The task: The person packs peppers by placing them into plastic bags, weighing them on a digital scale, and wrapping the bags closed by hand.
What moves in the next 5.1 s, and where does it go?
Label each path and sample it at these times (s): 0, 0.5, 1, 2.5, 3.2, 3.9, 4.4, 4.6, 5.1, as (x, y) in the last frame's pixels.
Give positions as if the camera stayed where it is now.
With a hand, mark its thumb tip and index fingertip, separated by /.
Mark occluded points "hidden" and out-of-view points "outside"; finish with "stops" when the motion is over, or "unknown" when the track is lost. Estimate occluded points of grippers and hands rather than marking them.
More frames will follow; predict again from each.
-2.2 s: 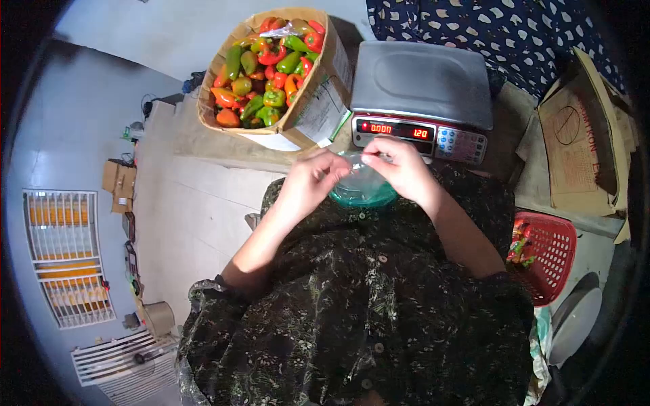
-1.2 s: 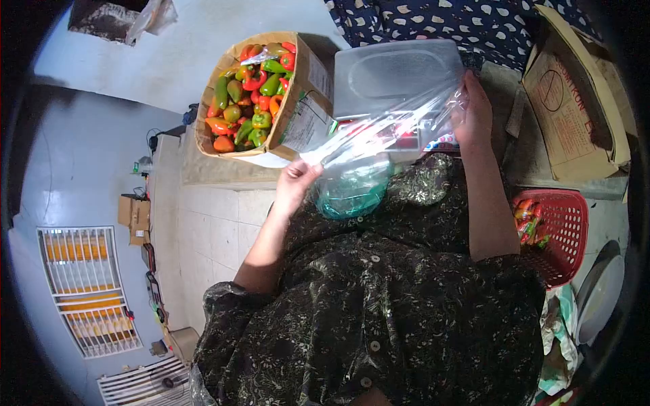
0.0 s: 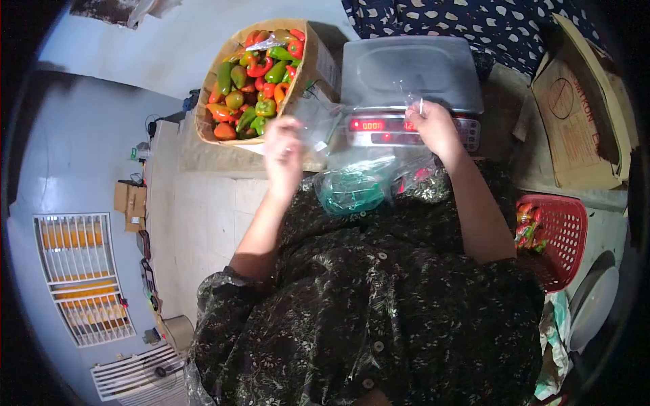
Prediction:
clear plastic bag: (381, 137) (418, 121) (413, 126) (383, 167) (373, 164) (376, 164) (382, 165) (386, 165) (382, 161)
left hand: (301, 139)/(301, 143) (353, 169)/(356, 148) (347, 160)/(343, 144) (410, 141)/(407, 141) (368, 135)/(363, 143) (371, 146)/(369, 148) (363, 147)/(364, 154) (358, 130)/(360, 140) (371, 156)/(359, 161)
right hand: (407, 113)/(409, 114) (425, 95)/(425, 98) (414, 100)/(408, 95) (392, 120)/(382, 129) (386, 137)/(391, 141) (372, 150)/(384, 155) (384, 140)/(395, 145) (372, 157)/(383, 157) (363, 158)/(370, 154)

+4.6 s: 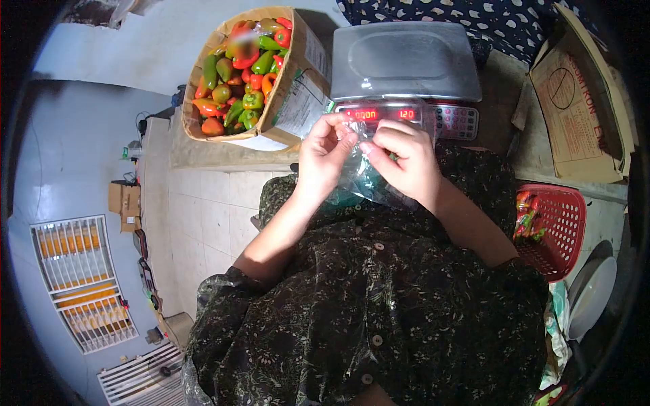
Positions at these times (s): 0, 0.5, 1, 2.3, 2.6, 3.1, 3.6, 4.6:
clear plastic bag: (381, 157) (376, 153) (353, 148) (377, 132) (349, 137) (347, 132) (362, 117) (365, 63)
left hand: (349, 121)/(353, 132) (364, 148)/(352, 154) (323, 121)/(318, 113) (373, 155)/(370, 135) (335, 115)/(331, 102) (338, 145)/(338, 115) (367, 134)/(375, 120) (268, 69)/(259, 53)
right hand: (365, 150)/(377, 150) (356, 151)/(363, 146) (377, 130)/(381, 136) (386, 109)/(379, 104) (363, 136)/(360, 134) (377, 143)/(362, 141) (376, 143)/(354, 112) (393, 76)/(384, 45)

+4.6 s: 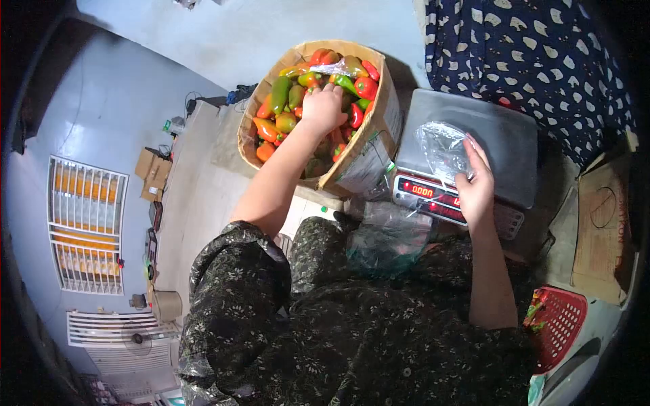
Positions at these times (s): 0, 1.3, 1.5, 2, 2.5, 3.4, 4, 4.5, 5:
clear plastic bag: (444, 152) (438, 153) (442, 152) (433, 155) (452, 157) (437, 163) (429, 164) (429, 174) (420, 160)
red-orange pepper with green patch: (265, 107) (261, 109) (265, 106) (280, 96) (433, 141) (447, 162) (438, 148) (450, 168) (437, 154)
left hand: (342, 114)/(337, 94) (269, 105)/(263, 98) (273, 110)/(262, 103) (252, 87)/(275, 80) (430, 133)/(442, 141) (448, 171)/(442, 149) (454, 165)/(434, 125) (457, 186)/(452, 155) (447, 160)/(438, 126)
right hand: (466, 174)/(467, 139) (461, 176)/(461, 143) (467, 176)/(467, 143) (459, 176)/(458, 142) (430, 194)/(430, 151) (412, 205)/(403, 173) (404, 209)/(396, 177) (400, 214)/(389, 183) (402, 209)/(390, 182)

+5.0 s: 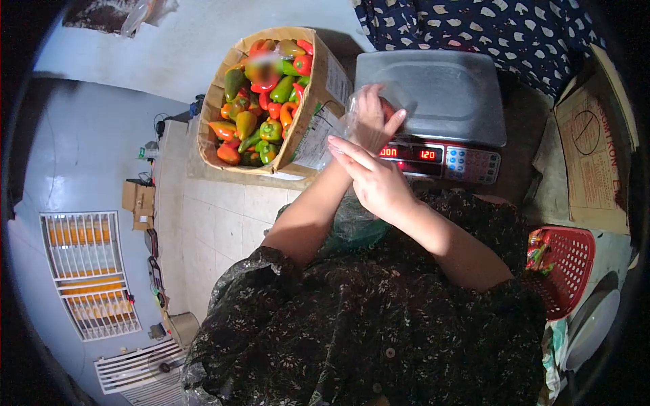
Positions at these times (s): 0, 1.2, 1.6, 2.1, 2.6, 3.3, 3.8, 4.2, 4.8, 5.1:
clear plastic bag: (366, 120) (367, 127) (391, 130) (368, 130) (365, 139) (381, 116) (393, 109) (402, 111) (417, 107) (408, 106)
red-orange pepper with green patch: (386, 110) (381, 127) (403, 123) (382, 109) (373, 94) (412, 84) stops
yellow-orange pointed pepper: (246, 124) (246, 124) (246, 124) (246, 124) (246, 124) (246, 124) (244, 122) (242, 120) (413, 107) (392, 109)
left hand: (400, 114)/(380, 82) (371, 108)/(385, 93) (398, 119)/(407, 106) (408, 125)/(370, 80) (394, 103)/(355, 78) (413, 103)/(398, 77) (257, 110)/(253, 106) (252, 121)/(238, 118) (385, 111)/(392, 107) (387, 132)/(384, 111)
right hand: (355, 173)/(333, 148) (437, 92)/(458, 78) (355, 175)/(352, 158) (350, 182)/(359, 179) (327, 219)/(332, 212) (355, 177)/(360, 180) (405, 150)/(392, 150) (428, 145)/(416, 129) (385, 147)/(376, 102) (387, 156)/(374, 108)

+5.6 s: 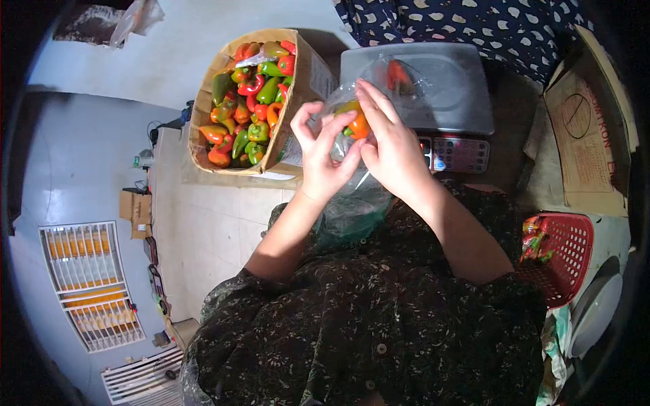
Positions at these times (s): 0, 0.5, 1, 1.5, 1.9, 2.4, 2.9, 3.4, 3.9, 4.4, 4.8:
clear plastic bag: (368, 107) (370, 108) (385, 114) (373, 116) (371, 120) (388, 109) (385, 131) (385, 131) (372, 139) (385, 137) (363, 131)
red-orange pepper with green patch: (397, 76) (397, 76) (397, 76) (386, 76) (382, 77) (383, 84) stops
yellow-orange pointed pepper: (353, 120) (397, 111) (434, 102) (415, 93) stops
orange-green pepper: (213, 133) (213, 133) (213, 133) (213, 133) (213, 133) (213, 133) (213, 133) (213, 133) (213, 133) (208, 129) (299, 197)
left hand: (359, 139)/(351, 115) (398, 120)/(396, 97) (427, 113)/(427, 86) (402, 97)/(394, 76) (399, 96)/(395, 92) (385, 129)/(393, 101) (221, 112)/(220, 108) (263, 120)/(262, 116) (241, 153)/(240, 147) (236, 122)/(219, 112) (303, 216)/(313, 165)
right hand: (372, 143)/(359, 90) (345, 180)/(323, 136) (341, 182)/(322, 146) (339, 187)/(318, 150) (341, 194)/(313, 151) (344, 186)/(318, 145) (302, 274)/(284, 271) (320, 285)/(325, 273) (397, 238)/(401, 230) (427, 192)/(413, 167) (380, 167)/(360, 131)

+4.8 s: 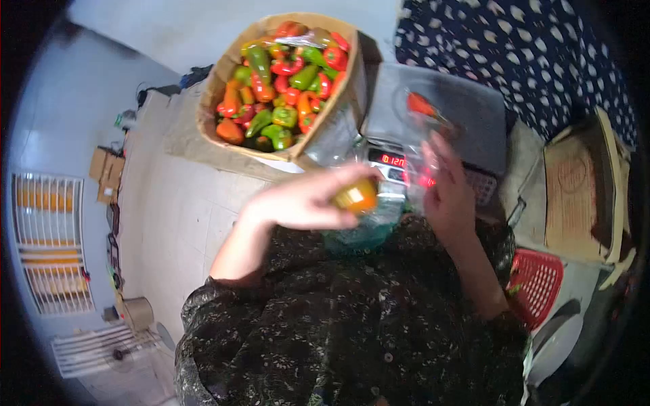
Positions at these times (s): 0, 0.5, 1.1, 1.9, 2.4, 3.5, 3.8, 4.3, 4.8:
clear plastic bag: (427, 147) (452, 145) (446, 158) (456, 143) (454, 153) (472, 169) (472, 169) (434, 199) (424, 275)
red-orange pepper with green patch: (421, 106) (421, 106) (421, 106) (421, 106) (421, 106) (421, 106) (421, 106) (398, 182) (362, 273)
yellow-orange pointed pepper: (449, 128) (449, 128) (449, 128) (449, 128) (449, 128) (449, 128) (449, 128) (433, 199) (401, 284)
orange-green pepper: (355, 196) (434, 148) (445, 128) (450, 114) (445, 133) (478, 151) (478, 151) (431, 208) (392, 301)
left hand: (356, 217)/(377, 167) (417, 142)/(431, 151) (444, 135)/(430, 113) (437, 104)/(431, 97) (431, 119)/(429, 116) (338, 384)/(355, 366) (379, 286)/(389, 272) (441, 172)/(453, 154) (441, 227)/(447, 216)
right hand: (431, 183)/(426, 146) (419, 189)/(413, 163) (406, 217)/(394, 183) (408, 208)/(395, 171) (397, 211)/(387, 181) (368, 298)/(371, 290) (385, 268)/(387, 260) (458, 218)/(443, 199) (375, 284)/(363, 281)

